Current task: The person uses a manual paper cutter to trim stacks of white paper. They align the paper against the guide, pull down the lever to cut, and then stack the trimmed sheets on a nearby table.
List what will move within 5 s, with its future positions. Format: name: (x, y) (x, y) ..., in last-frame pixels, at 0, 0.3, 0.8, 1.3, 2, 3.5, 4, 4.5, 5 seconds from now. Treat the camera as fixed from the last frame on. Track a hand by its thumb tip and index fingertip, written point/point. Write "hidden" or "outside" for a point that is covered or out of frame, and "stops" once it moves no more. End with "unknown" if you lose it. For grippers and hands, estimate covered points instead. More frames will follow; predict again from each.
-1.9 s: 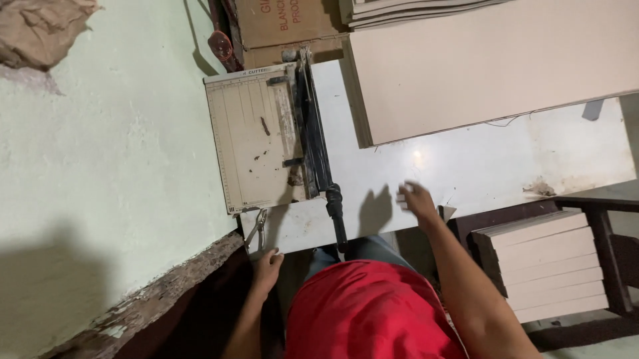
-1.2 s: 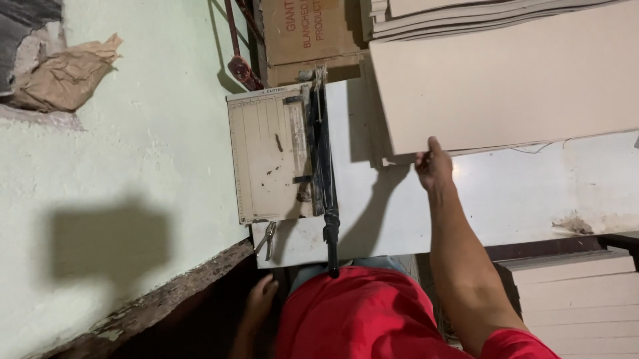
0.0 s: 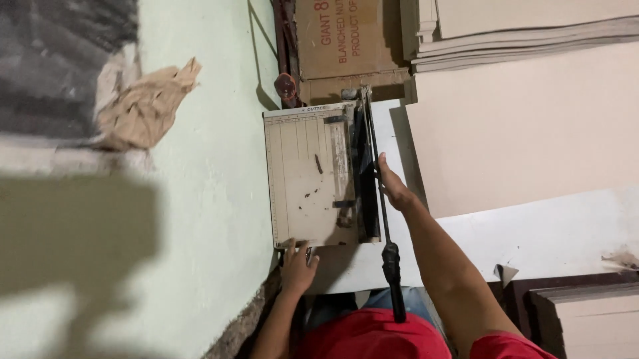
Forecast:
large beige cardboard sheet: (534, 145) (534, 145) (599, 127) (556, 184) (544, 185) (499, 149) stops
paper cutter lever with black handle: (383, 209) (382, 210) (383, 206) (383, 206) (383, 206) (383, 206) (383, 206) (383, 206) (377, 188)
left hand: (316, 255)/(307, 242) (315, 252)/(307, 240) (330, 243)/(322, 231) (338, 252)/(331, 240) (346, 245)/(342, 233) (364, 199)/(362, 163) (362, 199)/(360, 165) (365, 205)/(362, 162) (364, 202)/(363, 161)
right hand: (390, 146)/(377, 161) (399, 157)/(385, 162) (496, 196)/(498, 208) (443, 239)/(449, 248) (415, 240)/(412, 251) (433, 213)/(430, 223) (432, 214)/(435, 220) (398, 227)/(406, 228) (378, 265)/(389, 240)

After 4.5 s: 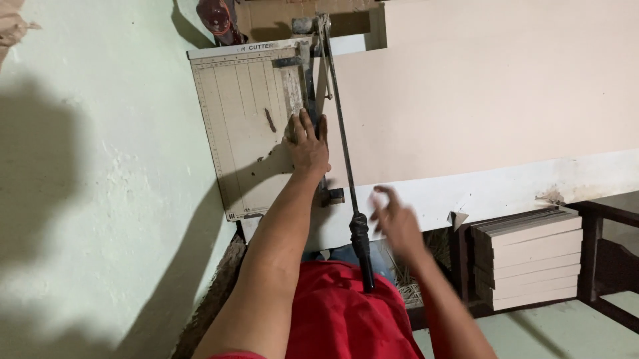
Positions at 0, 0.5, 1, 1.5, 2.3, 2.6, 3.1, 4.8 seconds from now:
large beige cardboard sheet: (484, 108) (484, 108) (484, 108) (498, 119) (492, 103) stops
paper cutter lever with black handle: (348, 168) (340, 148) (355, 167) (355, 167) (355, 167) (346, 151) (352, 168) (343, 143)
narrow cardboard strip: hidden (324, 124) (333, 125) (258, 123) (252, 127) stops
narrow cardboard strip: hidden hidden hidden hidden hidden hidden (329, 118) (252, 127)
left hand: (328, 168)/(323, 119) (326, 165)/(323, 117) (335, 167)/(338, 157) (275, 177)/(275, 175) (330, 168)/(323, 121) (330, 170)/(324, 122) (333, 151)/(331, 136) (327, 173)/(324, 125)
right hand: (367, 199)/(374, 195) (344, 231)/(355, 205) (416, 191)/(404, 183) (422, 179)/(424, 190) (358, 233)/(376, 185) (350, 245)/(358, 211) (376, 227)/(374, 205) (344, 230)/(354, 206)

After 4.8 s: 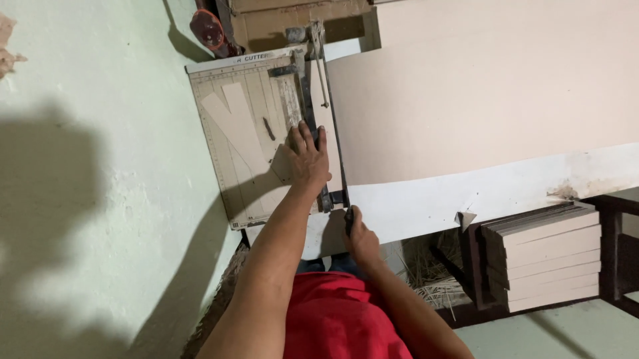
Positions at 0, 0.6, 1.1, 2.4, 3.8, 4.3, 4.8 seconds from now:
large beige cardboard sheet: (489, 103) (501, 108) (484, 110) (494, 108) (476, 106) (484, 107) (483, 112)
paper cutter lever with black handle: (340, 150) (347, 174) (347, 174) (339, 151) (348, 171) (341, 151) (344, 173)
left hand: (327, 180)/(321, 133) (311, 196)/(310, 197) (339, 179)/(325, 130) (327, 178)/(319, 131) (350, 171)/(318, 127) (326, 177)/(319, 132) (338, 190)/(328, 200)
right hand: (346, 236)/(355, 212) (427, 168)/(425, 178) (393, 175)/(390, 187) (344, 236)/(353, 211) (385, 178)/(384, 196) (346, 235)/(355, 209) (407, 182)/(423, 182)

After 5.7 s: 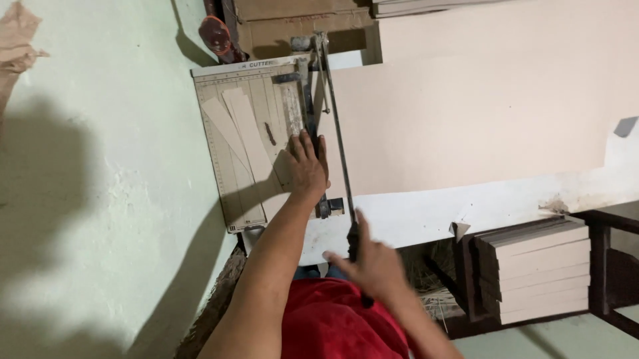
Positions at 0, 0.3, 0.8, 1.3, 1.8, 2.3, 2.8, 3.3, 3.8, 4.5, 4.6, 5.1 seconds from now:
large beige cardboard sheet: (464, 122) (464, 122) (464, 122) (464, 122) (472, 135) (458, 142) (456, 125) (466, 123) (468, 126) (453, 143) (452, 133) (454, 123)
paper cutter lever with black handle: (345, 173) (340, 153) (341, 158) (347, 179) (347, 179) (347, 179) (347, 179) (340, 154) (350, 180) (350, 180) (350, 180) (346, 171)
narrow cardboard strip: hidden hidden (325, 133) (326, 133) (262, 146) stops
left hand: (327, 186)/(320, 140) (328, 183)/(322, 138) (327, 184)/(321, 138) (340, 181)/(336, 180) (283, 195)/(292, 178) (324, 174)/(318, 156) (350, 186)/(320, 137) (328, 186)/(322, 140) (326, 200)/(322, 204) (330, 167)/(323, 139) (333, 173)/(326, 139) (329, 185)/(323, 136)
right hand: (343, 245)/(357, 211) (342, 238)/(352, 218) (342, 241)/(351, 219) (373, 233)/(369, 208) (420, 193)/(423, 199) (408, 201)/(410, 206) (381, 196)/(382, 207) (342, 241)/(353, 217) (417, 181)/(427, 190) (402, 202)/(398, 210) (398, 194)/(392, 202) (332, 256)/(361, 213)

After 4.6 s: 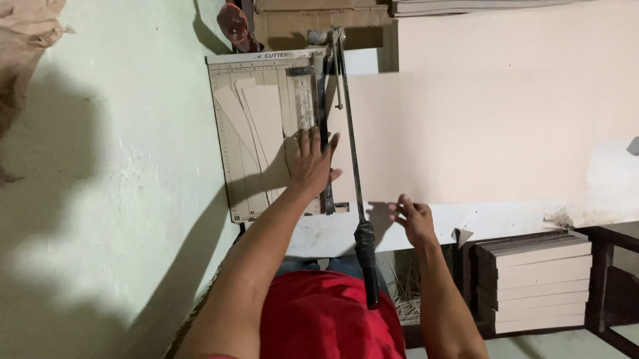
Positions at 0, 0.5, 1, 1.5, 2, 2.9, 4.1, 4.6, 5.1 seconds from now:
large beige cardboard sheet: (461, 137) (465, 127) (465, 127) (470, 133) (454, 130) (454, 129) (435, 127) (446, 124) (456, 130)
paper cutter lever with black handle: (356, 177) (352, 168) (349, 149) (354, 176) (354, 176) (354, 176) (356, 173) (347, 149) (355, 175)
left hand: (340, 170)/(334, 135) (334, 182)/(331, 132) (334, 179)/(331, 133) (333, 195)/(327, 200) (326, 175)/(332, 143) (337, 183)/(339, 139) (337, 176)/(332, 134) (334, 177)/(331, 133) (340, 187)/(335, 195)
right hand: (402, 194)/(396, 202) (333, 252)/(365, 211) (346, 237)/(357, 211) (413, 189)/(421, 194) (396, 188)/(391, 194) (350, 255)/(375, 219) (397, 190)/(393, 202) (346, 236)/(356, 212) (412, 194)/(423, 196)

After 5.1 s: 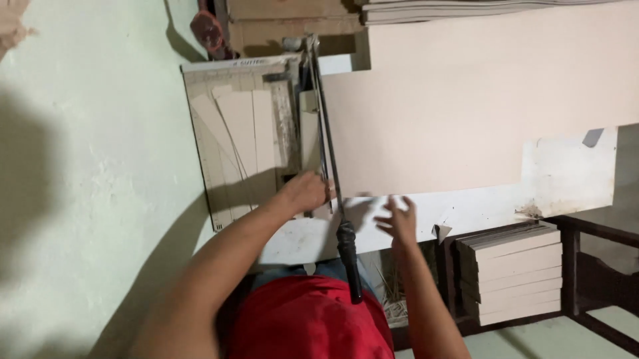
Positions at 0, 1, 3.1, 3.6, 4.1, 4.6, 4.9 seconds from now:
large beige cardboard sheet: (427, 130) (406, 136) (491, 141) (457, 143) (412, 143) (402, 123) (402, 125)
narrow cardboard strip: (215, 138) (215, 138) (214, 132) (235, 135) (226, 136) stops
narrow cardboard strip: (233, 139) (233, 139) (233, 133) (246, 134) (238, 135) stops
left hand: (321, 191)/(317, 199) (314, 186)/(308, 145) (264, 148)/(240, 134) (260, 140)/(230, 123) (268, 147)/(256, 121) (334, 182)/(311, 135) (314, 181)/(309, 139)
right hand: (390, 193)/(402, 195) (349, 219)/(358, 208) (570, 68)/(584, 55) (442, 197)/(440, 204) (385, 201)/(389, 208) (369, 183)/(365, 197) (307, 263)/(344, 221)

